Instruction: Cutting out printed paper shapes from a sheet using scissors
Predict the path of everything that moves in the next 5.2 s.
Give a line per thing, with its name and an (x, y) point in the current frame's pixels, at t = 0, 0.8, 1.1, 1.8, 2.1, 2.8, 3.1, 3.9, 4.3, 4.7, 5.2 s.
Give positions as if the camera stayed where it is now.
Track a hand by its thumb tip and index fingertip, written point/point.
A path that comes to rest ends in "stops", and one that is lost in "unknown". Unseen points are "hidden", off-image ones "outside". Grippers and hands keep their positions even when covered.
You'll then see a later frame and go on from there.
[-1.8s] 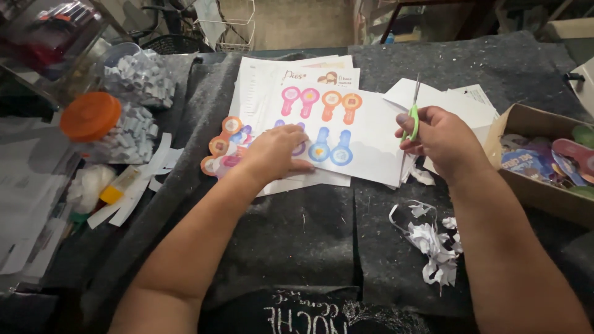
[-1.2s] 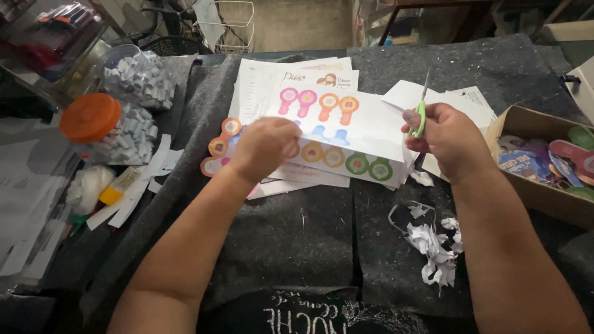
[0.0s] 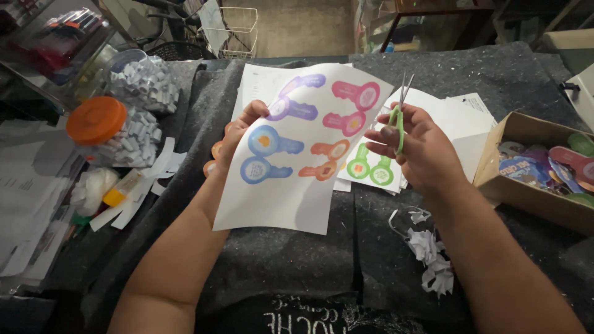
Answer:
green-handled scissors: (399, 116) (404, 121) (410, 121) (456, 101) (474, 96) (467, 98) (462, 93) (370, 172) (363, 176) (362, 173) (361, 167)
paper printed with colorful keys: (297, 147) (313, 144) (323, 138) (361, 93) (380, 107) (373, 117) (336, 82) (326, 77) (341, 85) (337, 81) (333, 79)
left hand: (267, 121)/(266, 107) (269, 123)/(279, 104) (262, 120)/(278, 92) (270, 118)/(275, 103) (293, 155)/(298, 152) (320, 189)/(342, 161) (299, 144)/(298, 139) (269, 120)/(270, 114) (281, 125)/(278, 116) stops
right hand: (380, 127)/(392, 106) (384, 128)/(399, 100) (391, 125)/(412, 96) (437, 107)/(467, 79) (455, 100)/(496, 73) (447, 97)/(490, 77) (439, 97)/(477, 72) (369, 194)/(362, 174) (360, 197)/(355, 176) (359, 190)/(357, 173) (360, 190)/(362, 175)

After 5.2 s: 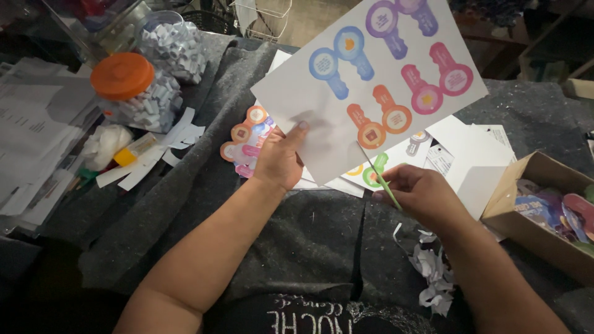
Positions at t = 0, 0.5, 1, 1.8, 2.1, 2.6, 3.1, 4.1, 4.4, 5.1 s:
green-handled scissors: (380, 176) (381, 181) (379, 182) (383, 194) (383, 187) (383, 185) (381, 179) stops
paper printed with colorful keys: (373, 83) (396, 92) (391, 93) (372, 133) (382, 133) (390, 133) (391, 119) (392, 135) (393, 147) (401, 159)
left hand: (308, 120)/(307, 108) (319, 128)/(320, 116) (319, 127)/(319, 117) (326, 138)/(323, 126) (331, 145)/(329, 136) (334, 144)/(333, 135) (335, 144)/(336, 140) (338, 145)/(338, 139) (341, 149)/(341, 141) (349, 162)/(348, 155)
right hand: (375, 199)/(379, 185) (373, 197)/(376, 176) (371, 201)/(376, 183) (382, 206)/(383, 213) (378, 197)/(375, 202) (382, 196)/(373, 195) (374, 193)/(375, 185) (371, 195)/(373, 183) (373, 194)/(372, 183) (365, 189)/(367, 178)

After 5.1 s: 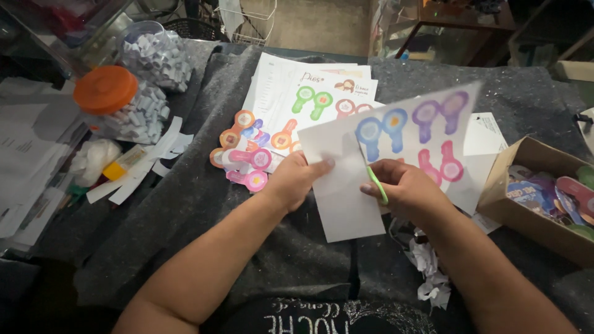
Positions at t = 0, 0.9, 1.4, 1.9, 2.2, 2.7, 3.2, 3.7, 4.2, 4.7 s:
green-handled scissors: (371, 173) (372, 166) (375, 163) (433, 153) (545, 117) (553, 113) (477, 127) (451, 138) (440, 136) (384, 184)
paper printed with colorful keys: (385, 156) (392, 168) (417, 165) (417, 165) (417, 165) (417, 165) (408, 164) (423, 178) (390, 107) (328, 84)
blank white paper strip: hidden hidden (350, 185) (360, 154) (452, 127) (463, 133) stops
left hand: (337, 161)/(336, 154) (349, 170)/(349, 164) (342, 171)/(340, 167) (339, 132)/(331, 124) (423, 109)/(413, 110) (416, 127)/(394, 108) (409, 141)/(408, 117) (398, 149)/(386, 137) (318, 90)/(308, 89) (274, 91)/(271, 93)
right hand: (355, 188)/(357, 176) (360, 184)/(365, 173) (365, 179)/(370, 171) (409, 155)/(424, 138) (513, 121)/(531, 116) (520, 116)/(535, 113) (457, 125)/(470, 123) (435, 137)/(449, 133) (427, 144)/(436, 136) (371, 200)/(372, 181)

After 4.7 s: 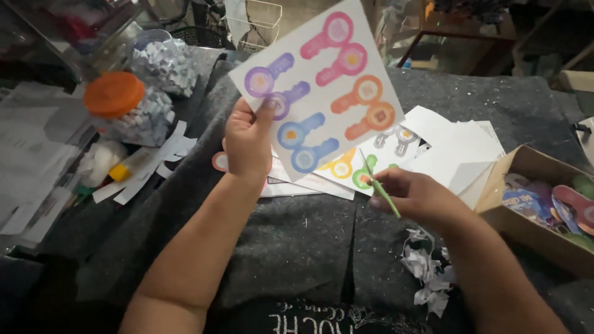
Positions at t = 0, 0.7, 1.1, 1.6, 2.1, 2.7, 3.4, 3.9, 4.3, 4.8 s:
green-handled scissors: (379, 187) (369, 179) (370, 181) (369, 175) (377, 185) (375, 174) (379, 169) (381, 169) (382, 166) (385, 165)
paper printed with colorful keys: (316, 91) (325, 100) (338, 109) (343, 110) (360, 127) (363, 130) (378, 134) (375, 147) (373, 148) (372, 164)
left hand: (272, 98)/(269, 100) (286, 108)/(283, 105) (310, 124)/(303, 113) (314, 131)/(310, 116) (326, 141)/(322, 129) (331, 146)/(327, 130) (338, 148)/(333, 135) (345, 159)/(341, 140) (344, 162)/(342, 145) (350, 171)/(348, 157)
right hand: (365, 203)/(368, 186) (362, 200)/(366, 188) (360, 200)/(363, 182) (359, 197)/(363, 180) (370, 199)/(369, 195) (363, 187)/(366, 180) (364, 185)/(368, 176) (365, 181)/(367, 169) (366, 176)/(371, 170) (370, 172)/(374, 166)

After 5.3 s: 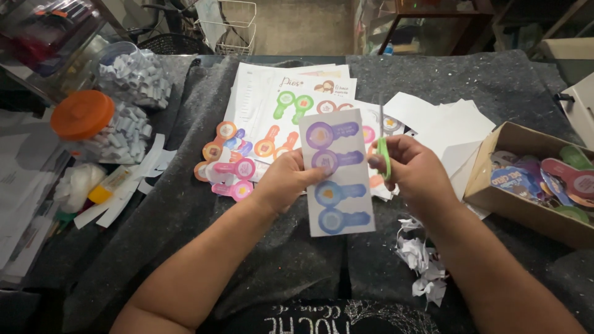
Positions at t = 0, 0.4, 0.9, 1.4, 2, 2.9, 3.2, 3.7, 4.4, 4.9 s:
green-handled scissors: (382, 147) (385, 150) (391, 140) (420, 134) (356, 173) (365, 162) (364, 164) (375, 160) (373, 160) (402, 190)
paper printed with colorful keys: (337, 173) (327, 159) (339, 153) (337, 132) (335, 105) (355, 121) (352, 123) (344, 139) (340, 139) (330, 135)
left hand: (335, 175)/(333, 161) (325, 157)/(324, 151) (316, 157)/(320, 152) (302, 137)/(303, 139) (297, 129)/(299, 132) (313, 145)/(314, 143) (314, 145)/(315, 143) (324, 154)/(325, 150) (317, 151)/(322, 157) (307, 150)/(314, 150)
right hand: (367, 155)/(374, 147) (366, 163)/(380, 133) (382, 165)/(400, 123) (400, 147)/(435, 106) (344, 188)/(348, 177) (345, 175)/(354, 159) (347, 179)/(357, 164) (358, 173)/(361, 168) (356, 173)/(362, 154) (406, 213)/(397, 209)

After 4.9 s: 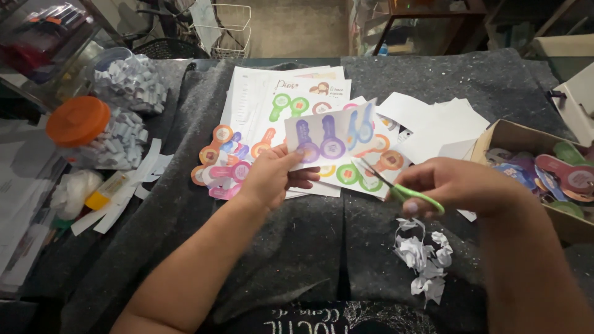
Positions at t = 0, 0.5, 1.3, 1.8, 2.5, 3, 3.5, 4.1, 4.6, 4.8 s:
green-handled scissors: (399, 189) (373, 162) (382, 146) (380, 147) (380, 147) (375, 149) (376, 149) (355, 174) stops
paper printed with colorful keys: (327, 136) (341, 143) (327, 149) (339, 159) (346, 174) (334, 188) (338, 179) (315, 162) stops
left hand: (305, 152)/(311, 152) (310, 157)/(312, 159) (315, 153)/(314, 160) (321, 163)/(313, 171) (334, 178)/(330, 173) (329, 181)/(325, 182) (335, 186)/(331, 174) (309, 148)/(306, 150) (305, 147)/(303, 149) (305, 146)/(303, 144)
right hand: (403, 212)/(395, 209) (365, 173)/(361, 174) (366, 159)/(371, 148) (364, 165)/(378, 131) (364, 168)/(382, 128) (362, 176)/(377, 133) (362, 167)/(379, 132) (341, 189)/(342, 169) (341, 190)/(344, 174) (341, 189)/(345, 174)

